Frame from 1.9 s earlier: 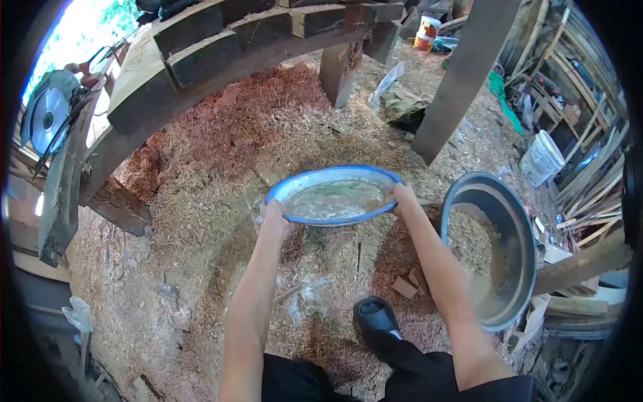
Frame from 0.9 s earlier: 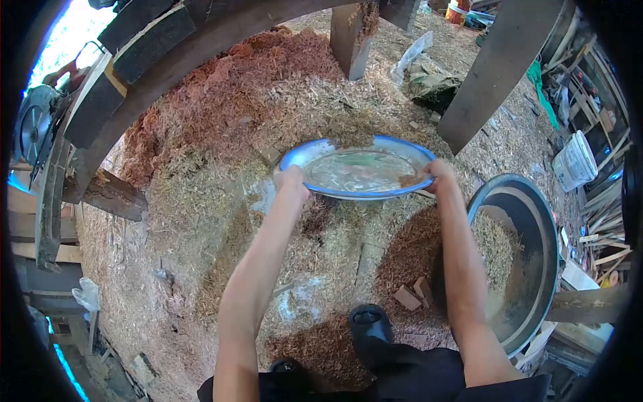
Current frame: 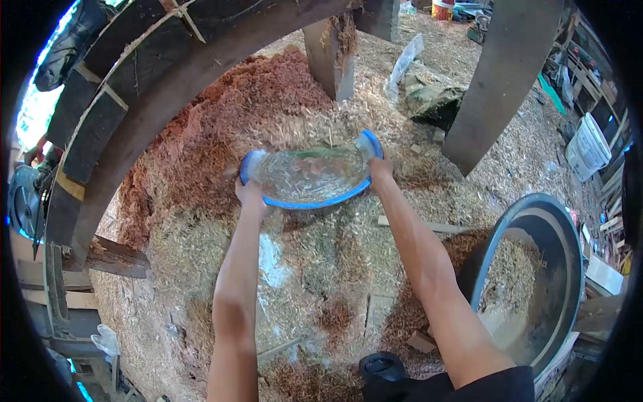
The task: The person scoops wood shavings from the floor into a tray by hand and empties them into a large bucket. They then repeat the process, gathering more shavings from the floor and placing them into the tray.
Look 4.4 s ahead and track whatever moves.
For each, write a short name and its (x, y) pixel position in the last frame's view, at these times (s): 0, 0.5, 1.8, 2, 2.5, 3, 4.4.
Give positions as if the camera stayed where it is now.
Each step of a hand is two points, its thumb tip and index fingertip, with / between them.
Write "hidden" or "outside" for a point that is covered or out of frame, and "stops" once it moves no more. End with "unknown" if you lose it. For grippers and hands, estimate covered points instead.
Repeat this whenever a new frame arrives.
round blue-rimmed enamel tray: (311, 173) (311, 185) (420, 307) (478, 318) (511, 333) (542, 345) (522, 374)
left hand: (256, 182)/(244, 170) (264, 202)/(247, 189) (277, 309)/(247, 221) (362, 315)/(351, 222) (436, 279)/(445, 247) (500, 304)/(503, 288) (491, 379)/(482, 342)
right hand: (370, 159)/(371, 150) (371, 169)/(376, 159) (529, 313)/(546, 289) (543, 331)/(554, 315) (561, 364)/(558, 362) (577, 358)/(574, 359) (558, 369)/(556, 362)

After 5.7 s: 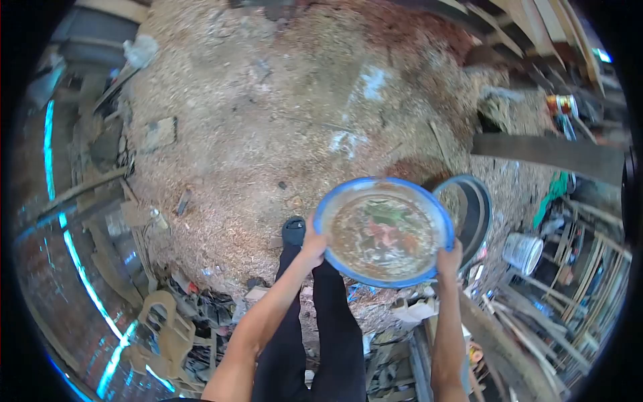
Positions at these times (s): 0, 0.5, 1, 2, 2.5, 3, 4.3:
round blue-rimmed enamel tray: (383, 232) (294, 216) (310, 240) (302, 283) (273, 279) (253, 266) (274, 367)
left hand: (333, 238)/(317, 211) (265, 251)/(248, 242) (311, 280)/(293, 280) (302, 307)/(289, 309) (271, 303)/(258, 306) (257, 290)/(250, 293) (282, 382)/(271, 382)
right hand: (444, 250)/(455, 238) (336, 190)/(340, 176) (330, 200)/(326, 181) (316, 255)/(312, 240) (275, 251)/(267, 240) (247, 237)/(240, 227) (281, 349)/(270, 336)

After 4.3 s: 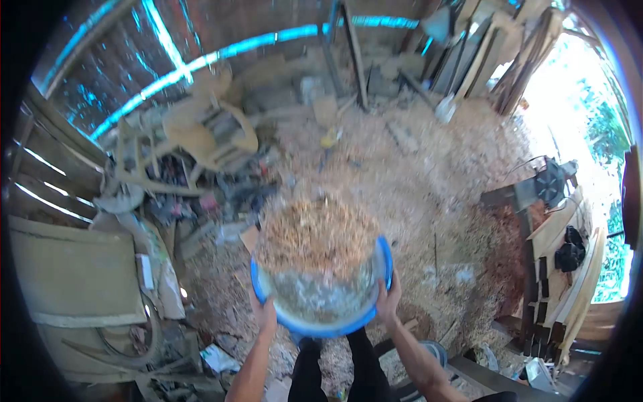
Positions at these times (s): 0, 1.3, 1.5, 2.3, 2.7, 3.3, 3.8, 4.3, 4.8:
round blue-rimmed enamel tray: (321, 281) outside outside (332, 360) (319, 353) (338, 358) (344, 362) stops
left hand: (272, 295)/(253, 282) (201, 345)/(245, 326) (179, 389)/(249, 384) (360, 298)/(366, 288) (348, 312)/(359, 307) (369, 322)/(377, 315) (377, 330)/(383, 326) (374, 330)/(381, 323) (368, 329)/(373, 321)
right hand: (382, 279)/(390, 267) outside unknown

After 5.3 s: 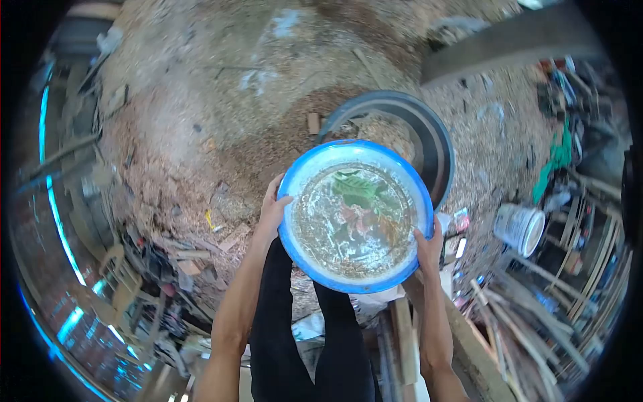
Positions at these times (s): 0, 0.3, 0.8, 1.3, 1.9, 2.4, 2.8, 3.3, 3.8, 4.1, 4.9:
round blue-rimmed enamel tray: (355, 216) (298, 221) (214, 213) (191, 191) (174, 171) (158, 164) (150, 155) (143, 147) (115, 146) (65, 149) hidden
left hand: (292, 199)/(285, 175) (241, 236)/(228, 218) (198, 252)/(193, 246) (176, 230)/(180, 227) (159, 207)/(162, 209) (142, 193)/(143, 196) (128, 180)/(132, 184) (124, 174)/(129, 179) (101, 184)/(107, 186) (57, 195)/(64, 197) unknown
right hand: (416, 230)/(432, 214) (376, 203)/(390, 181) (235, 168)/(240, 144) (207, 143)/(209, 126) (186, 131)/(188, 120) (174, 129)/(178, 118) (171, 123)/(175, 115) (157, 114)/(160, 105) (127, 105)/(131, 95) (77, 97)/(84, 86) unknown

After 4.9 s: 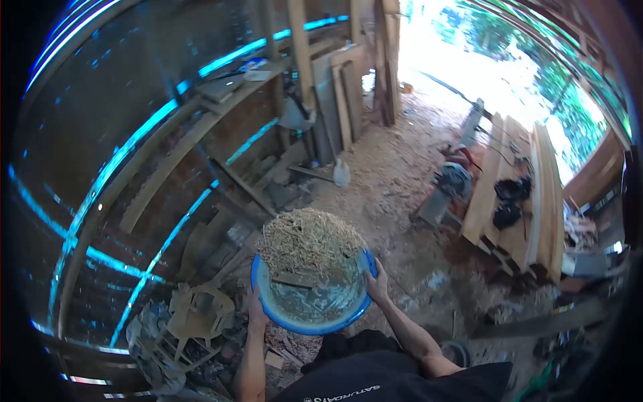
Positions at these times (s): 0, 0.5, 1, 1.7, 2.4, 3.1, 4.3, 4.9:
round blue-rimmed enamel tray: (313, 281) (402, 316) (457, 386) outside (436, 388) (443, 385) (440, 394) (455, 388)
left hand: (256, 286)/(258, 279) (359, 297)/(362, 288) (447, 359)/(447, 352) (463, 378)/(471, 368) (443, 367)/(446, 359) (448, 364)/(450, 356) (441, 375)/(445, 364) (436, 374)/(435, 365)
right hand: (366, 272)/(374, 259) (443, 326)/(454, 319) outside outside outside outside outside (471, 399)/(478, 392)

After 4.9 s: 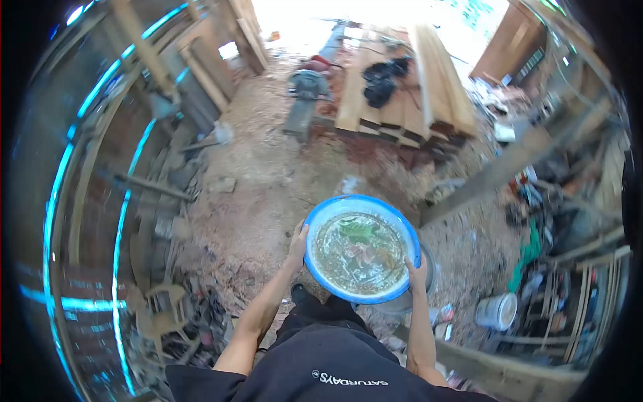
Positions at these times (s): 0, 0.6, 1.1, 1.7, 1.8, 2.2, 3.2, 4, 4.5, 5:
round blue-rimmed enamel tray: (361, 248) (261, 256) (247, 235) (247, 227) (244, 228) (237, 230) (228, 218) (222, 204) (192, 186) (181, 192)
left hand: (305, 227)/(306, 222) (206, 273)/(210, 264) (209, 268)/(210, 265) (225, 246)/(221, 247) (224, 246)/(220, 247) (218, 243)/(214, 244) (211, 231)/(207, 233) (205, 224)/(201, 228) (164, 212)/(158, 215) (150, 229)/(143, 225)
right hand: (404, 260)/(417, 252) (307, 229)/(311, 212) (278, 201)/(280, 189) (268, 207)/(270, 200) (263, 209)/(266, 203) (259, 214)/(261, 207) (245, 199)/(248, 194) (239, 182)/(241, 177) (220, 158)/(225, 151) (216, 155)/(220, 145)

